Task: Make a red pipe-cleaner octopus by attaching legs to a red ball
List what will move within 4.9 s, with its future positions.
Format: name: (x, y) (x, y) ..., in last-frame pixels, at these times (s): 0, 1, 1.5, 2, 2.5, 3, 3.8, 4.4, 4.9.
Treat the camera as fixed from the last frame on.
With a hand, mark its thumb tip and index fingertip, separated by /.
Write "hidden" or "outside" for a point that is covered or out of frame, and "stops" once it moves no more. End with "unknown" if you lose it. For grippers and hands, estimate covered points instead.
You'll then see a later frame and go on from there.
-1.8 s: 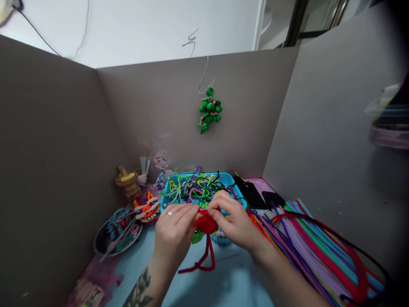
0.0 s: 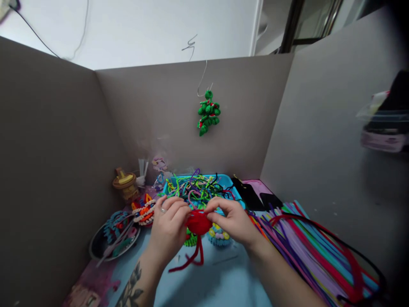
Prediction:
red pipe-cleaner ball with trailing stems: (199, 223) (190, 202) (195, 202) (199, 202) (205, 202) (193, 202) (192, 200) (200, 210) (195, 206)
left hand: (185, 214)/(192, 215) (187, 206)/(181, 189) (185, 208)/(180, 190) (187, 209)/(184, 190) (191, 206)/(191, 191) (183, 200)/(183, 200) (184, 199)/(185, 199) (192, 203)/(193, 209) (186, 200)/(188, 202)
right hand: (208, 214)/(205, 214) (204, 210)/(206, 208) (204, 206)/(212, 219) (214, 209)/(212, 212) (203, 209)/(208, 217) (202, 202)/(204, 217) (203, 206)/(204, 212) (210, 214)/(205, 211) (208, 212)/(204, 212)

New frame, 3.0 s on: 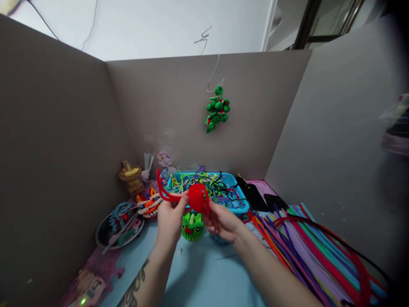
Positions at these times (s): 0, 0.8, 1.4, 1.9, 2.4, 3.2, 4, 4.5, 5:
red pipe-cleaner ball with trailing stems: (198, 198) (197, 196) (205, 206) (200, 202) (198, 198) (195, 196) (195, 197) (199, 201) (198, 200)
left hand: (188, 195)/(188, 195) (189, 195)/(189, 195) (197, 199)/(197, 205) (191, 195)/(193, 198) (188, 195)/(189, 197) (186, 195)/(188, 197) (183, 198)/(185, 197) (186, 195)/(189, 197) (189, 195)/(190, 199)
right hand: (207, 199)/(208, 214) (208, 203)/(209, 208) (216, 211)/(209, 208) (214, 208)/(209, 209) (208, 204)/(209, 204) (205, 205)/(206, 209) (202, 208)/(202, 211) (203, 212)/(207, 218) (205, 207)/(207, 212)

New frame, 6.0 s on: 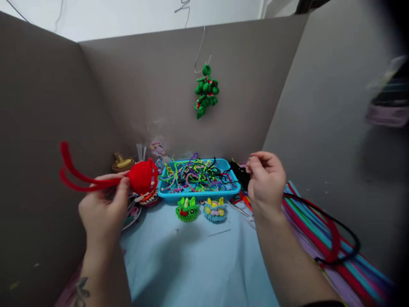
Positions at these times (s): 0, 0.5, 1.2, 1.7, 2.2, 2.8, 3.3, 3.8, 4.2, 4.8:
red pipe-cleaner ball with trailing stems: (142, 177) (189, 234) (191, 235) (190, 236) (188, 234) (175, 234) (178, 238) (165, 221) (161, 215) (166, 218)
long red pipe cleaner: hidden hidden hidden (334, 236) (342, 221) (355, 199) (334, 240) (235, 207) (235, 204) (235, 196)
left hand: (129, 180)/(127, 175) (188, 228)/(187, 229) (188, 229)/(187, 230) (186, 229)/(185, 233) (183, 227)/(184, 228) (170, 218)/(172, 214) (176, 234)/(180, 225) (157, 214)/(157, 208) (172, 224)/(177, 217) (168, 215)/(162, 213)
right hand: (251, 157)/(251, 156) (341, 178)/(328, 177) (298, 212)/(298, 206) (304, 197)/(306, 202) unknown

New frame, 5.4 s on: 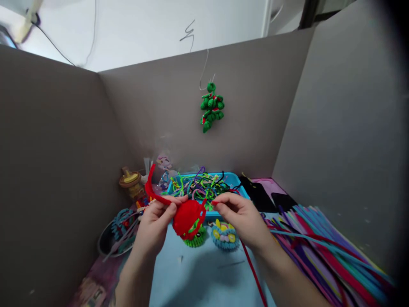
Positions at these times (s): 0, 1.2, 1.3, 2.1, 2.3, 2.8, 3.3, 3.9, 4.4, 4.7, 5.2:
red pipe-cleaner ball with trailing stems: (189, 218) (209, 225) (207, 225) (211, 236) (211, 238) (208, 240) (205, 239) (208, 241) (207, 243) (203, 244) (201, 239)
long red pipe cleaner: (246, 252) (242, 262) (240, 253) (250, 258) (250, 258) (252, 266) (246, 271) (236, 261) (231, 263) (221, 263) (261, 226)
left hand: (175, 204)/(178, 203) (201, 216)/(206, 207) (200, 213)/(206, 208) (206, 218)/(215, 215) (208, 222)/(213, 213) (211, 220)/(215, 217) (208, 216)/(211, 224) (210, 225)/(214, 236) (211, 226)/(204, 218) (209, 223)/(199, 216) (202, 220)/(201, 214)
right hand: (215, 205)/(211, 206) (212, 205)/(212, 212) (212, 205)/(209, 209) (216, 212)/(212, 213) (217, 212)/(214, 214) (216, 215)/(208, 217) (211, 218)/(206, 221) (214, 228)/(202, 222) (213, 233)/(204, 234) (211, 230)/(209, 233) (211, 223)/(202, 222)

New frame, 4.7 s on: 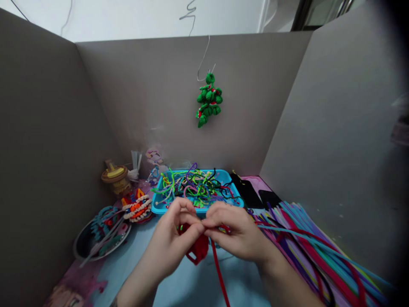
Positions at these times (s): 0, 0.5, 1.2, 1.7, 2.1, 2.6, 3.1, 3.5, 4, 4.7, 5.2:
red pipe-cleaner ball with trailing stems: (197, 246) (194, 240) (195, 250) (195, 257) (194, 245) (193, 247) (197, 244) (197, 247) (198, 240) (198, 197) (195, 197)
long red pipe cleaner: (217, 266) (257, 225) (260, 226) (256, 228) (252, 223) (251, 225) (255, 225) (256, 227) (259, 226) stops
left hand: (204, 223)/(194, 215) (197, 220)/(196, 213) (199, 227)/(197, 216) (203, 222)/(197, 216) (196, 222)/(198, 221) (194, 224)/(198, 223) (194, 224)/(198, 232) (195, 225)/(198, 234) (196, 220)/(195, 205) (197, 205)/(192, 189) (193, 204)/(182, 188)
right hand: (207, 230)/(204, 234) (206, 223)/(196, 221) (210, 227)/(202, 235) (209, 225)/(200, 226) (207, 224)/(199, 229) (206, 225)/(199, 231) (207, 223)/(201, 230) (208, 227)/(203, 235) (214, 210)/(208, 215) (208, 208)/(201, 210) (211, 204)/(208, 207)

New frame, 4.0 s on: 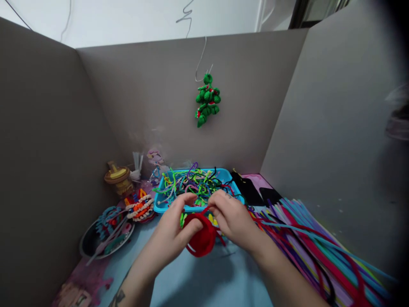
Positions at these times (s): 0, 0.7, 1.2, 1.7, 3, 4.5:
red pipe-cleaner ball with trailing stems: (199, 235) (199, 195) (196, 194) (196, 195) (181, 191) (194, 196)
long red pipe cleaner: (259, 221) (258, 220) (259, 220) (260, 219) (224, 177) (223, 179)
left hand: (197, 217)/(196, 203) (198, 202)/(192, 187) (194, 201)/(184, 186) (195, 202)/(184, 187) (175, 197)/(170, 190) (185, 202)/(181, 192)
right hand: (214, 207)/(209, 212) (209, 205)/(202, 207) (211, 201)/(208, 204) (211, 203)/(209, 208) (223, 187)/(225, 188) (213, 193)/(220, 196)

